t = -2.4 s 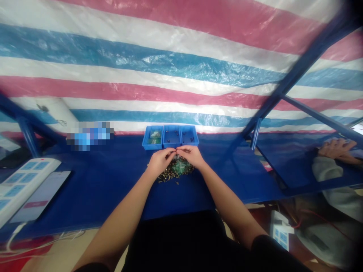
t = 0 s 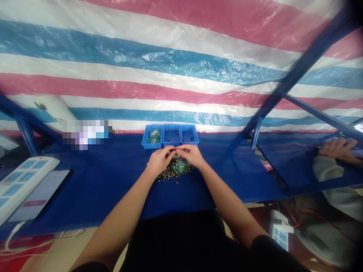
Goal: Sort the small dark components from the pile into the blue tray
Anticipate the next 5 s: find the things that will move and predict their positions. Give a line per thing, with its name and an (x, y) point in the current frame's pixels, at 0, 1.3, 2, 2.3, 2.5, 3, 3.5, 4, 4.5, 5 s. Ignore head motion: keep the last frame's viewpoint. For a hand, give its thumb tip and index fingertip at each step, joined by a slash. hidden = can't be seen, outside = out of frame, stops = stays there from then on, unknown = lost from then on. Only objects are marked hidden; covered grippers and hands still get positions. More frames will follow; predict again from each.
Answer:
small dark component: (175, 150) (175, 150) (175, 150) (176, 150) (176, 150) (174, 150) (175, 149) (175, 149) (175, 149) (177, 141)
right hand: (178, 152)/(176, 149) (178, 151)/(176, 152) (177, 152)/(176, 149) (178, 151)/(176, 151) (178, 151)/(177, 152) (177, 153)/(175, 149) (178, 152)/(175, 149) (177, 152)/(175, 149) (177, 152)/(176, 149) (176, 143)/(177, 141)

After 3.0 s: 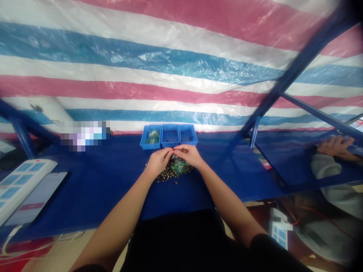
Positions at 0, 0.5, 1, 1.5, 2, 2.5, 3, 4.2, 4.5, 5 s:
small dark component: (173, 150) (174, 149) (173, 148) (174, 149) (175, 141) hidden hidden hidden hidden hidden
right hand: (176, 152)/(174, 149) (176, 152)/(174, 149) (176, 152)/(174, 149) (176, 152)/(174, 149) (175, 143)/(175, 141) (178, 156)/(177, 154) (179, 155)/(178, 156) (176, 150)/(175, 148) stops

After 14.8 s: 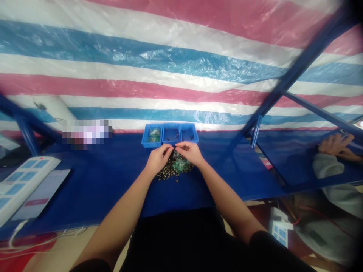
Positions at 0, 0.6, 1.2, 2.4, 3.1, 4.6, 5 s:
small clear plastic bag: hidden hidden hidden (175, 154) (176, 150) (174, 145) (174, 144)
small dark component: (175, 146) (185, 140) (189, 139) hidden hidden hidden hidden
left hand: (172, 150)/(172, 150) (172, 150)/(172, 150) (172, 151)/(172, 151) (171, 151)/(172, 150) (173, 150)/(171, 141) (170, 146)/(168, 145) (170, 146)/(168, 144)
right hand: (177, 149)/(176, 146) (185, 141)/(186, 140) (190, 139)/(190, 140) (180, 153)/(178, 151) (181, 147)/(182, 143) (179, 145)/(179, 145) (179, 145)/(179, 145)

